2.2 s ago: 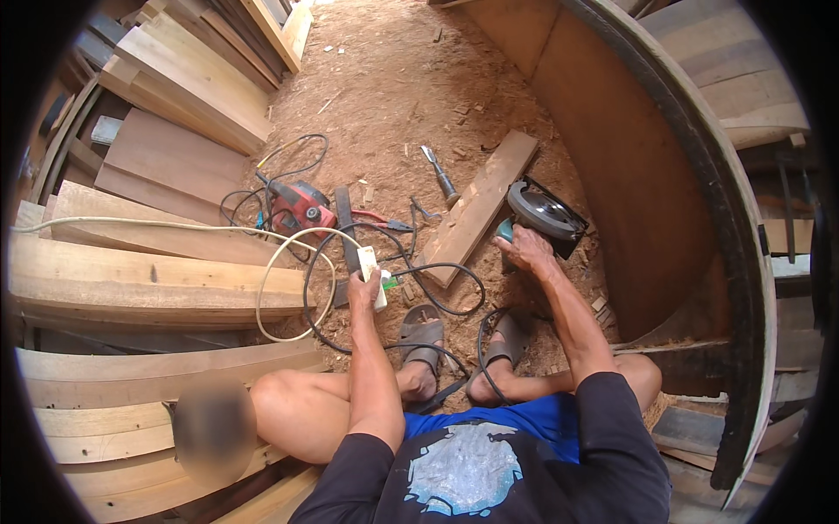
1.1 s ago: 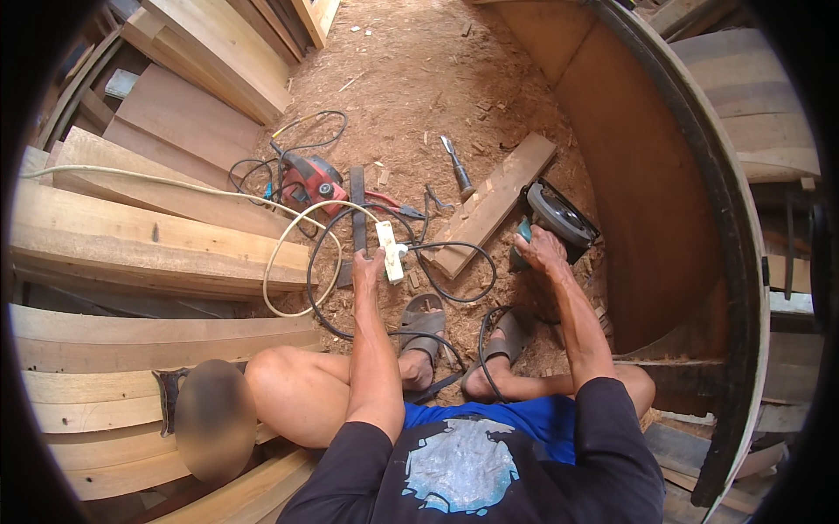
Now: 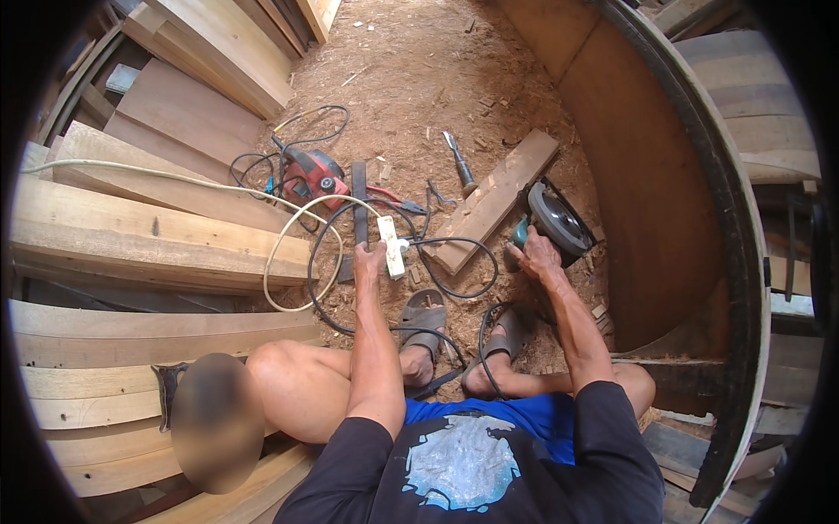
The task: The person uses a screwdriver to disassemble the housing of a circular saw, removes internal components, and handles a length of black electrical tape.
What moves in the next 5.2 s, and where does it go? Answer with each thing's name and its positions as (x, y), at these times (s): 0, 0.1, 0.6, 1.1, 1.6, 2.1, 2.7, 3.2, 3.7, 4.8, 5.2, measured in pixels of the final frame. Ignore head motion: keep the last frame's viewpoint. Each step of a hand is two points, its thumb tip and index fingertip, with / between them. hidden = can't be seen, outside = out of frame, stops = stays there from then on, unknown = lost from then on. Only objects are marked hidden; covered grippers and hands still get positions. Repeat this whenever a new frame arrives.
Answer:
left hand: (385, 240)/(362, 244) (386, 240)/(363, 244) (386, 240)/(363, 243) (426, 227)/(405, 224) (508, 245)/(492, 242) (512, 235)/(513, 238) (509, 236)/(509, 240) stops

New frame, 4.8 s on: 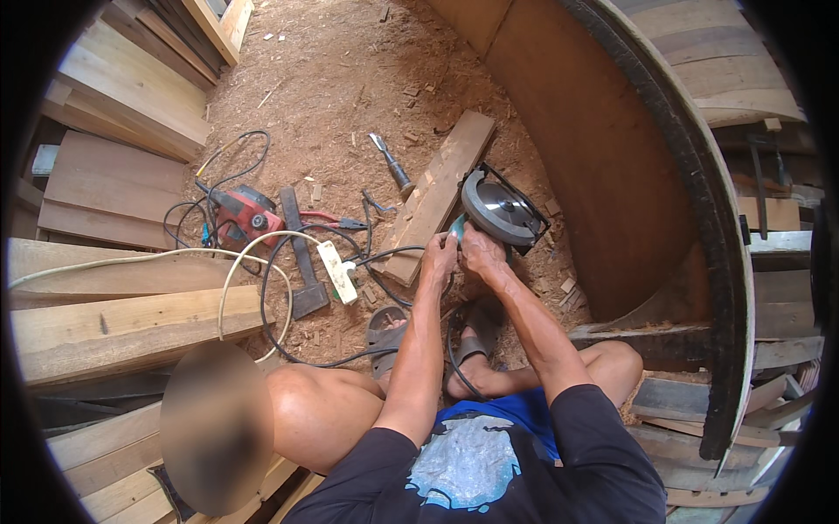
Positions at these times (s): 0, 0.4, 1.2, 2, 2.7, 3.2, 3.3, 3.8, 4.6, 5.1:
right hand: (463, 249)/(467, 233) (460, 253)/(467, 233) (462, 249)/(467, 233) (466, 247)/(475, 226) (478, 242)/(484, 220) (477, 238)/(484, 224) stops

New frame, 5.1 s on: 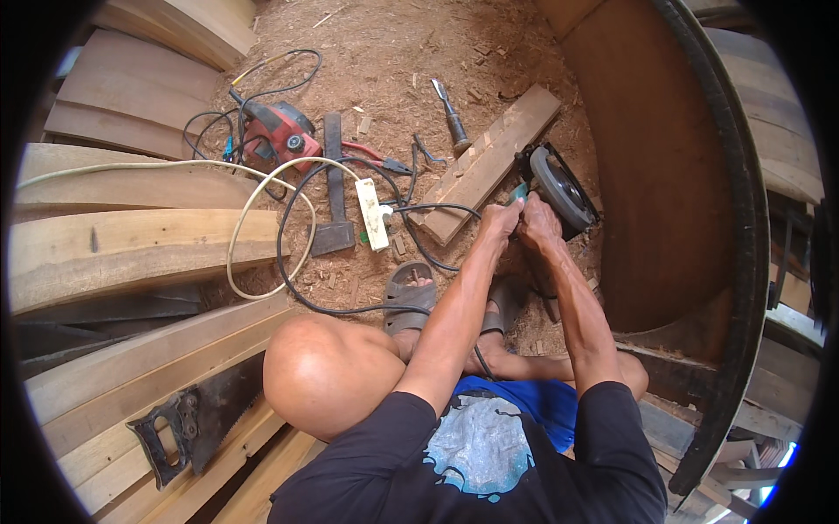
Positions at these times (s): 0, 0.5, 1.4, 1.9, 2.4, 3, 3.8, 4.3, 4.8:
left hand: (519, 199)/(520, 215) (510, 194)/(515, 216) (512, 196)/(512, 215) (510, 196)/(513, 209) (515, 200)/(513, 219) (510, 196)/(507, 209) (508, 196)/(509, 208) (497, 193)/(490, 209) (533, 181)/(535, 192)
right hand: (523, 219)/(530, 204) (517, 223)/(528, 204) (516, 215)/(524, 199) (515, 210)/(523, 200) (517, 221)/(525, 203) (514, 224)/(520, 206) (515, 214)/(517, 205) (515, 214)/(519, 203) (544, 208)/(549, 195)

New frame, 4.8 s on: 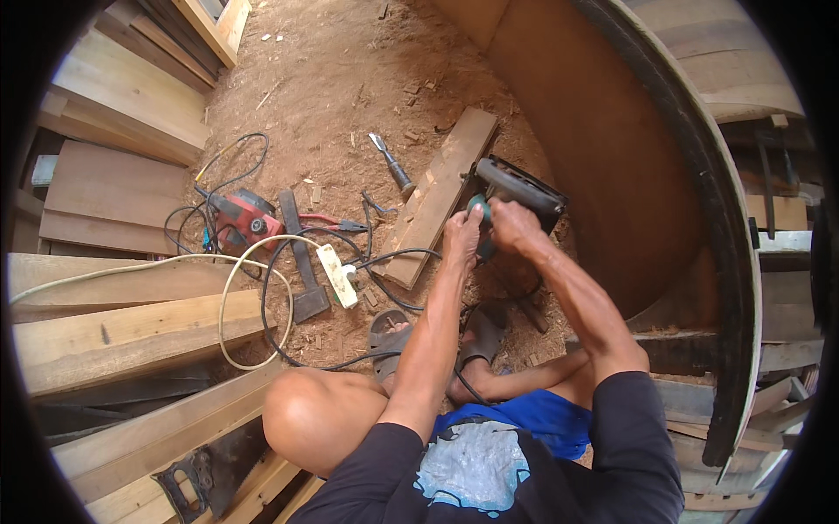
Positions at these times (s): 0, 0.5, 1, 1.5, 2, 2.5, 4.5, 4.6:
teal circular saw with grey blade guard: (511, 204) (544, 174) (552, 187) (558, 184) (547, 182) (543, 182) (546, 195) (547, 196)
left hand: (478, 204)/(485, 213) (534, 164)/(533, 127) (546, 167)/(540, 139) (551, 163)/(553, 143) (564, 159)/(561, 135) (560, 161)/(555, 137) (559, 176)/(559, 154) (561, 179)/(560, 157)
right hand: (497, 227)/(499, 212) (553, 176)/(550, 166) (553, 183)/(550, 172) (564, 185)/(564, 172) (577, 166)/(577, 151) (568, 165)/(574, 154) (574, 185)/(576, 162) (573, 186)/(577, 166)

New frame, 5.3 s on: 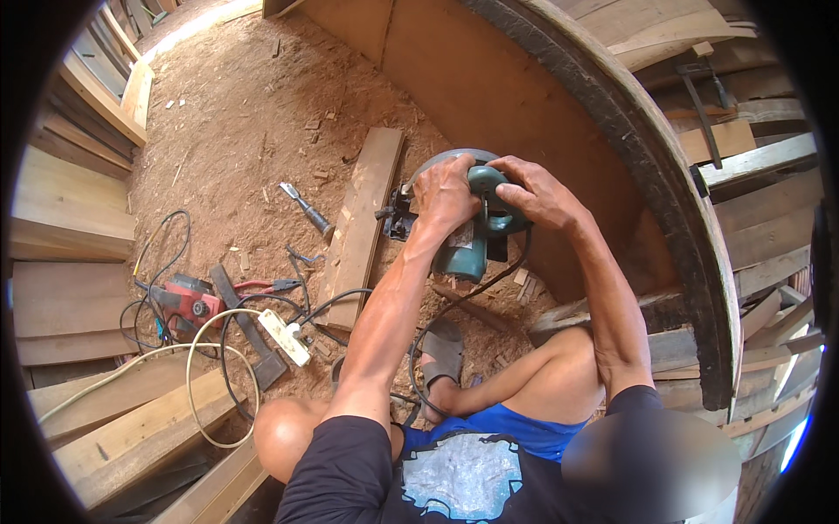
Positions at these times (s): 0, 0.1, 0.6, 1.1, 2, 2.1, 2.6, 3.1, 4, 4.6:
right hand: (496, 190)/(490, 167) (494, 199)/(488, 174) (483, 193)/(493, 178) (490, 191)/(490, 160) (488, 196)/(482, 166) (484, 199)/(486, 176) (482, 195)/(489, 181) (493, 217)/(492, 219) (492, 207)/(495, 208) (484, 210)/(487, 211)

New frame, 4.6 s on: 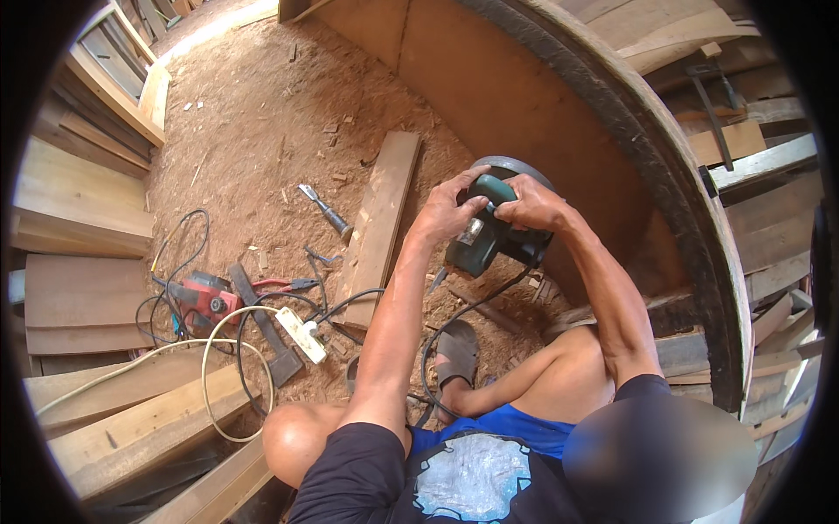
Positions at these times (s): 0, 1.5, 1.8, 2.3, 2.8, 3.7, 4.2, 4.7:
teal circular saw with grey blade guard: (496, 217) (475, 222) (464, 221) (454, 220) (448, 220) (426, 229) (431, 237) (431, 237)
white power strip with cream cable: (300, 334) (300, 334) (300, 334) (300, 334) (300, 334) (300, 334) (300, 334) (288, 308)
left hand: (485, 201)/(486, 167) (450, 228)/(454, 222) (430, 217)/(440, 227) (413, 223)/(431, 223) (404, 223)/(420, 235) (390, 231)/(395, 233) (300, 272)/(282, 283) (306, 313)/(286, 308)
right hand: (499, 212)/(502, 213) (466, 239)/(465, 226) (452, 243)/(448, 231) (435, 245)/(433, 234) (438, 255)/(432, 241) (438, 331)/(437, 314) (408, 345)/(410, 333) (382, 352)/(381, 337)

